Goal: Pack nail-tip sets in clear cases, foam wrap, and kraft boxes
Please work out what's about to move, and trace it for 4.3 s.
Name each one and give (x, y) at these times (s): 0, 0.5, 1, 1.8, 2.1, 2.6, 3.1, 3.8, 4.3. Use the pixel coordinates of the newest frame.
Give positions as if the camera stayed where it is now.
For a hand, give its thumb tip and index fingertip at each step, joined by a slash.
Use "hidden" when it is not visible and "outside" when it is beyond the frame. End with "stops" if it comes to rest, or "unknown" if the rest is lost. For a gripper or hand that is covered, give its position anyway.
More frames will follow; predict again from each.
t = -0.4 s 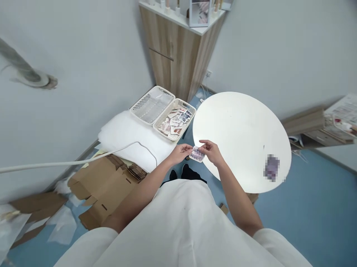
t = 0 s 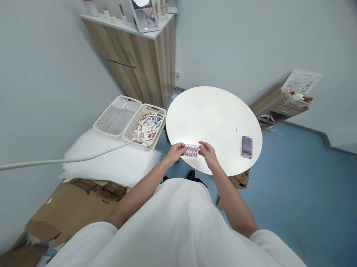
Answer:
card of purple nail tips: (191, 151) (218, 148) (221, 146) (223, 148) (215, 143) (198, 136) (186, 136) (177, 135) (176, 134)
left hand: (189, 148)/(187, 150) (214, 146)/(210, 148) (217, 149)/(215, 151) (220, 146)/(217, 148) (211, 142)/(208, 144) (195, 135)/(193, 136) (183, 135)/(182, 136) (175, 141)/(175, 136) (174, 142)/(172, 134)
right hand: (201, 146)/(198, 143) (219, 152)/(217, 149) (226, 148)/(225, 147) (228, 144)/(226, 143) (224, 145)/(224, 142) (200, 146)/(204, 134) (187, 145)/(190, 136) (179, 141)/(180, 133) (178, 141)/(180, 133)

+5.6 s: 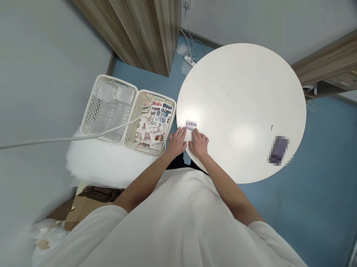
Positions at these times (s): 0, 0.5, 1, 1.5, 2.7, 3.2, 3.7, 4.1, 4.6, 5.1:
clear hinged plastic case: hidden hidden hidden hidden hidden (102, 91) (100, 96) (105, 138) (146, 188) (206, 184)
left hand: (186, 142)/(188, 131) (186, 142)/(186, 131) (189, 164)/(183, 153) (175, 180)/(168, 171) (134, 163)/(131, 156) (104, 106)/(104, 105) (96, 104)/(101, 101) (104, 147)/(106, 148) (146, 198)/(141, 187) (195, 186)/(195, 174)
right hand: (191, 142)/(192, 132) (190, 144)/(192, 133) (198, 165)/(197, 152) (187, 180)/(182, 173) (137, 137)/(139, 132) (110, 90)/(111, 87) (110, 101)/(106, 91) (114, 137)/(117, 128) (156, 191)/(157, 173) (218, 189)/(215, 174)

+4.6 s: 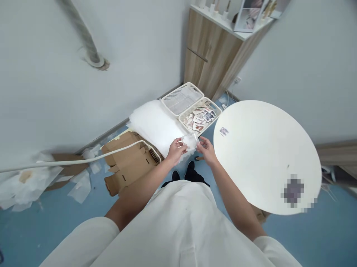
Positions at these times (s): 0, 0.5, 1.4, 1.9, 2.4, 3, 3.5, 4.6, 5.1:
clear hinged plastic case: (190, 142) (229, 163) (266, 176) (261, 174) (260, 168) (263, 169) (267, 165) (267, 173) (252, 171)
left hand: (189, 146)/(185, 140) (221, 162)/(225, 153) (265, 174)/(260, 168) (266, 174)/(259, 169) (261, 166)/(259, 164) (262, 174)/(264, 160) (265, 170)/(264, 157) (263, 176)/(266, 164) (246, 174)/(246, 169)
right hand: (199, 143)/(200, 138) (242, 167)/(240, 161) (280, 185)/(272, 178) (271, 179)/(269, 176) (262, 182)/(270, 172) (264, 178)/(269, 170) (270, 174)/(272, 166) (282, 178)/(278, 175) (263, 174)/(258, 173)

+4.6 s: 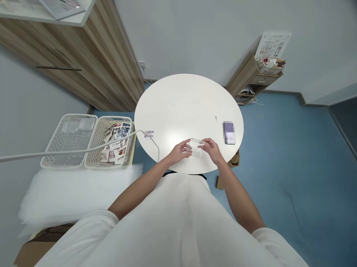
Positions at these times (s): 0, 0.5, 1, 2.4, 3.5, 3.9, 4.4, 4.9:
card of purple nail tips: (149, 134) (149, 134) (149, 134) (149, 134) (151, 135) (153, 137) (182, 143) (194, 143)
clear hinged plastic case: (196, 147) (192, 149) (193, 149) (194, 139) stops
left hand: (192, 154)/(191, 140) (188, 158)/(187, 152) (189, 158)/(188, 151) (191, 152)/(189, 147) (151, 142)/(147, 131) (153, 143)/(150, 133) (179, 150)/(179, 137) (191, 151)/(191, 139)
right hand: (203, 145)/(202, 142) (199, 145)/(197, 147) (197, 150)/(196, 149) (200, 150)/(198, 145) (157, 142)/(157, 131) (158, 143)/(158, 132) (185, 149)/(186, 136) (198, 149)/(197, 139)

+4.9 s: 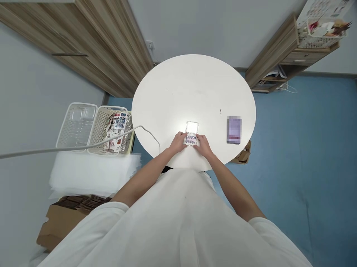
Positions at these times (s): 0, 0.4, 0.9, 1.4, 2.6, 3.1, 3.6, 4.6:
card of purple nail tips: (191, 139) (191, 139) (189, 141) (179, 144) (170, 155) (174, 151) (190, 148) (203, 145)
clear hinged plastic case: (191, 133) (191, 133) (189, 136) (180, 139) (171, 147) (174, 150) (190, 148) (203, 145)
left hand: (187, 146)/(188, 134) (187, 146)/(188, 133) (186, 142)/(183, 139) (175, 144)/(175, 141) (162, 155)/(167, 148) (167, 151)/(170, 145) (181, 148)/(184, 143) (199, 150)/(196, 143)
right hand: (195, 146)/(195, 134) (195, 146)/(195, 134) (194, 146)/(194, 136) (185, 148)/(188, 137) (178, 147)/(180, 138) (182, 146)/(181, 143) (198, 152)/(200, 142) (209, 149)/(210, 140)

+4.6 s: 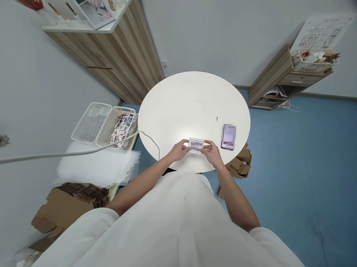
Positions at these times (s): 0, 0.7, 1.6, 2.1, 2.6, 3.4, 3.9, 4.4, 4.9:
card of purple nail tips: (196, 145) (166, 137) (147, 130) (145, 122) stops
clear hinged plastic case: (196, 145) (166, 137) (147, 130) (145, 122) stops
left hand: (191, 148)/(190, 144) (164, 144)/(163, 135) (146, 136)/(145, 130) (144, 129)/(142, 123) (144, 132)/(140, 125) (137, 170)/(138, 164) (105, 192)/(105, 186) (101, 192)/(102, 185) (97, 169)/(101, 167)
right hand: (201, 149)/(204, 142) (171, 141)/(172, 134) (149, 137)/(152, 131) (146, 131)/(150, 123) (145, 135)/(151, 125) (152, 167)/(151, 163) (118, 184)/(118, 180) (114, 186)/(116, 182) (100, 170)/(103, 161)

